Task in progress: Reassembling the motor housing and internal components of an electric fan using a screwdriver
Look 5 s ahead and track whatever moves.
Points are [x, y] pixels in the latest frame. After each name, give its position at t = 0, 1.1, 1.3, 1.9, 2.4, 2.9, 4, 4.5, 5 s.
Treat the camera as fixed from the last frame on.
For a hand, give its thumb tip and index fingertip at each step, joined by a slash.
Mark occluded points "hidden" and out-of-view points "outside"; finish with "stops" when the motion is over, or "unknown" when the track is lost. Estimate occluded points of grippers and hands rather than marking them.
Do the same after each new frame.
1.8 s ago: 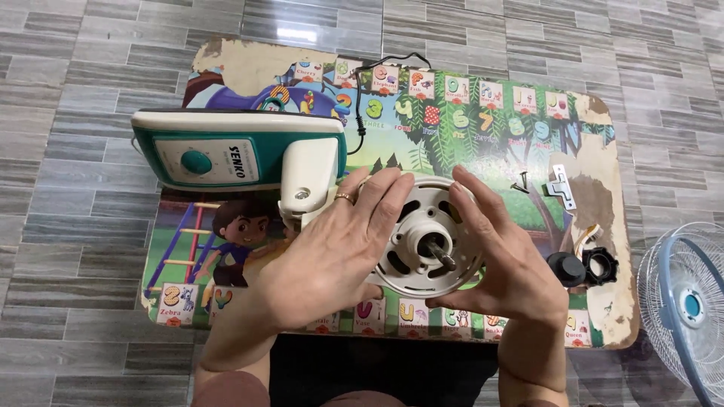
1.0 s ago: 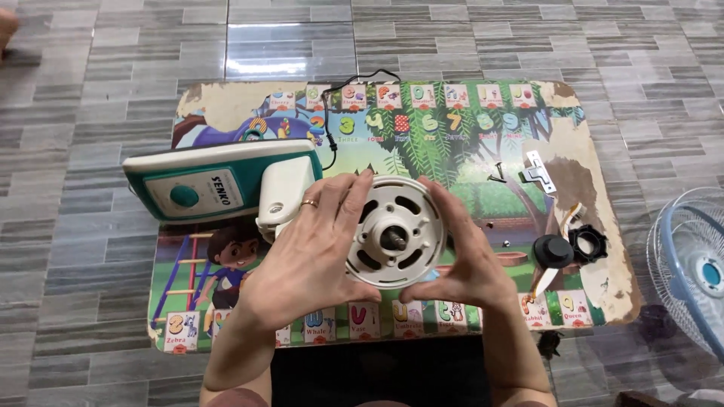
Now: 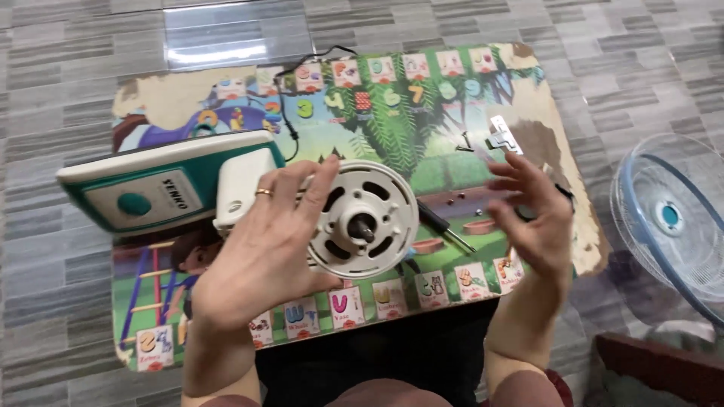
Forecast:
white round motor cover: [360, 220] [345, 203] [351, 200] [340, 204] [348, 198] [347, 196] [355, 190] [348, 191] [344, 197]
teal and white Senko fan body: [183, 190] [158, 188] [163, 186] [164, 188] [158, 188] [159, 185] [177, 190] [173, 187] [167, 186]
left hand: [341, 285]/[333, 157] [314, 257]/[301, 137] [309, 243]/[303, 144] [308, 237]/[302, 143] [308, 247]/[307, 150] [337, 261]/[311, 137] [352, 262]/[313, 145] [274, 234]/[231, 174] [283, 218]/[263, 186]
right hand: [486, 201]/[508, 152] [376, 264]/[338, 143] [383, 264]/[346, 142] [369, 264]/[334, 148] [366, 259]/[339, 140] [369, 257]/[341, 131] [386, 249]/[352, 130] [381, 270]/[356, 112] [361, 257]/[327, 136]

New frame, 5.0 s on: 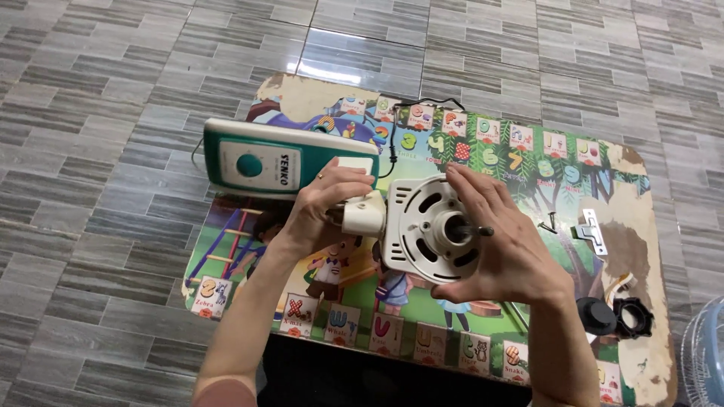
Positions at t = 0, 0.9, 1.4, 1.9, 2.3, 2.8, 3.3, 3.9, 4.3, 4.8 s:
white round motor cover: [441, 230] [438, 246] [452, 244] [458, 238] [448, 243] [453, 244] [455, 244] stops
teal and white Senko fan body: [294, 166] [310, 162] [323, 166] [327, 160] [332, 164] [335, 161] [323, 161] [314, 160] [309, 155] [305, 156]
small metal screw: hidden hidden hidden hidden hidden hidden hidden hidden [478, 294] [464, 274]
left hand: [371, 228]/[369, 194] [368, 225]/[366, 174] [415, 296]/[399, 175] [424, 289]/[416, 165] [415, 288]/[436, 183] [411, 289]/[432, 185] [416, 288]/[435, 185] [414, 290]/[437, 185] [419, 290]/[438, 180] [422, 288]/[439, 180]
right hand: [432, 290]/[450, 172] [432, 308]/[455, 194] [442, 306]/[474, 188] [444, 298]/[469, 189] [436, 304]/[471, 192] [536, 268]/[532, 255] [521, 278]/[513, 269] [528, 294]/[521, 283] [484, 298]/[483, 289] [469, 283]/[478, 274]

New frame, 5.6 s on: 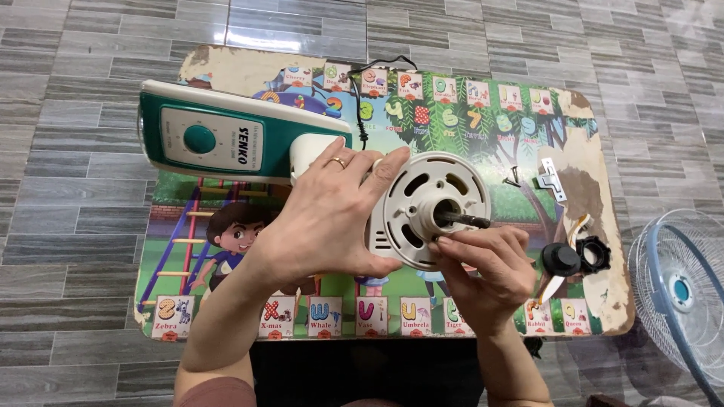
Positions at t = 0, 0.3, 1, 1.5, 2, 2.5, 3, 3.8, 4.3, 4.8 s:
white round motor cover: [434, 210] [434, 211] [435, 210] [434, 208] [434, 210] [436, 207] [433, 207] [436, 204] [437, 203] [439, 196]
teal and white Senko fan body: [251, 141] [254, 140] [255, 142] [254, 142] [255, 145] [266, 144] [256, 143] stops
small metal screw: [434, 241] [432, 241] [434, 239] [434, 237] [431, 239] [431, 239] [433, 235] [436, 230] [434, 230] [439, 221]
left hand: [399, 267]/[406, 150] [401, 269]/[407, 150] [401, 267]/[408, 149] [407, 265]/[407, 148] [404, 266]/[409, 148] [405, 263]/[409, 147] [405, 264]/[408, 147] [411, 262]/[409, 143] [412, 262]/[408, 143] [417, 255]/[430, 215]
right hand: [431, 243]/[443, 246] [432, 241]/[441, 246] [437, 243]/[444, 242] [438, 241]/[442, 239] [466, 244]/[474, 238] [463, 265]/[467, 257] [440, 244]/[440, 237] [447, 238]/[446, 233] [447, 239]/[443, 232] [452, 231]/[450, 224]

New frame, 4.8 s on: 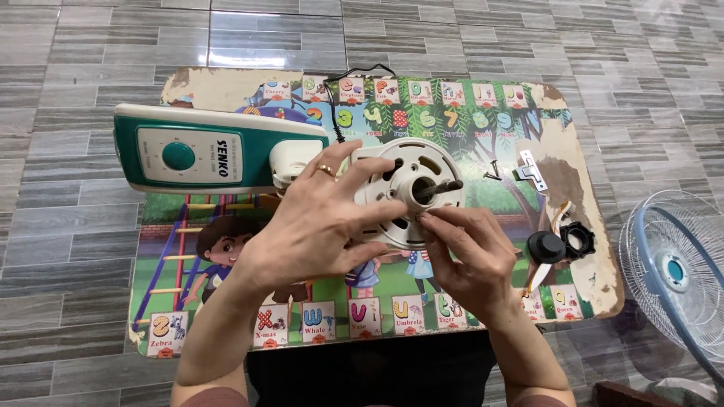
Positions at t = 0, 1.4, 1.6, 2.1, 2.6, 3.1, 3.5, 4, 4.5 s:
teal and white Senko fan body: [230, 154] [227, 157] [227, 156] [229, 160] [222, 160] [220, 158] [220, 157] [225, 160] [219, 164]
black-handled screwdriver: [463, 243] [463, 243] [463, 243] [459, 234] [529, 244] [487, 223] [479, 220] [478, 219] [470, 231]
left hand: [394, 251]/[402, 211] [391, 252]/[412, 223] [390, 253]/[411, 224] [391, 249]/[414, 224] [391, 251]/[410, 227] [386, 249]/[410, 224] [389, 251]/[408, 223] [385, 252]/[384, 196] [387, 249]/[382, 178]
right hand: [425, 225]/[422, 218] [421, 232]/[422, 224] [464, 217]/[469, 207] [434, 233]/[446, 225] [557, 236]/[639, 227] [513, 222]/[569, 208] [498, 223]/[540, 198] [489, 218]/[511, 187] [470, 227]/[536, 223]

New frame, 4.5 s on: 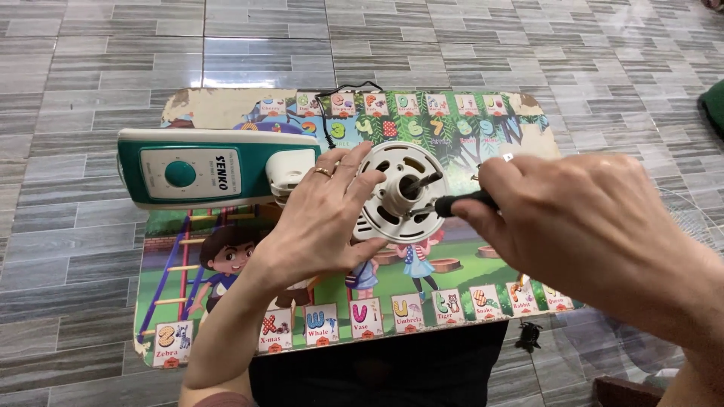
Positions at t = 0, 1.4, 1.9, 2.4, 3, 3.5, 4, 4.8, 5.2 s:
teal and white Senko fan body: [228, 170] [239, 170] [239, 172] [241, 171] [238, 170] [248, 167] [253, 171] [262, 171] [251, 169]
black-handled screwdriver: [457, 205] [455, 187] [464, 185] [475, 191] [457, 195] [464, 184] [473, 185] [483, 191] [470, 176]
left hand: [386, 244]/[378, 177] [386, 242]/[380, 181] [386, 244]/[376, 178] [380, 245]/[369, 152] [385, 249]/[363, 146] [387, 246]/[370, 145] [391, 246]/[389, 171] [402, 237]/[391, 172] [405, 238]/[391, 170]
right hand: [459, 214]/[516, 206] [457, 192]/[493, 177] [462, 195]/[456, 149] [475, 197]/[480, 165] [452, 198]/[472, 178] [476, 188]/[481, 164] [461, 191]/[479, 166] [492, 198]/[484, 168] [450, 180]/[468, 143]

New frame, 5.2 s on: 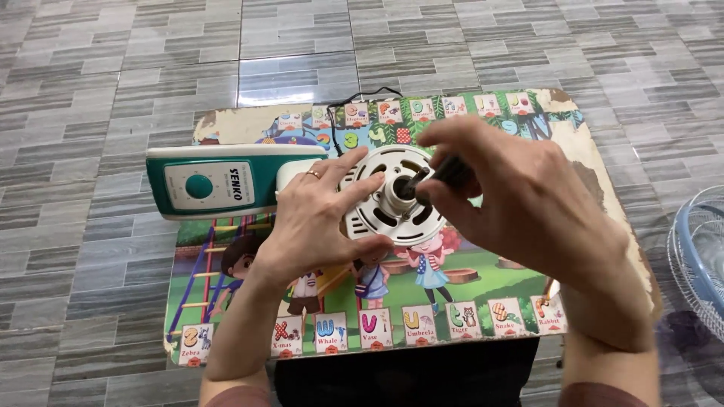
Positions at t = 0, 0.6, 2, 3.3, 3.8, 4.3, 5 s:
black-handled screwdriver: [440, 181] [445, 191] [433, 186] [416, 186] [424, 180] [433, 168] [438, 175]
left hand: [394, 244]/[383, 177] [389, 239]/[381, 176] [391, 242]/[382, 177] [392, 244]/[381, 173] [393, 245]/[381, 173] [394, 247]/[379, 173] [425, 213]/[419, 176]
right hand: [425, 186]/[433, 147] [459, 201]/[479, 173] [458, 192]/[437, 185] [412, 199]/[422, 156] [411, 192]/[432, 151] [423, 175]/[442, 134] [447, 181]/[456, 131]

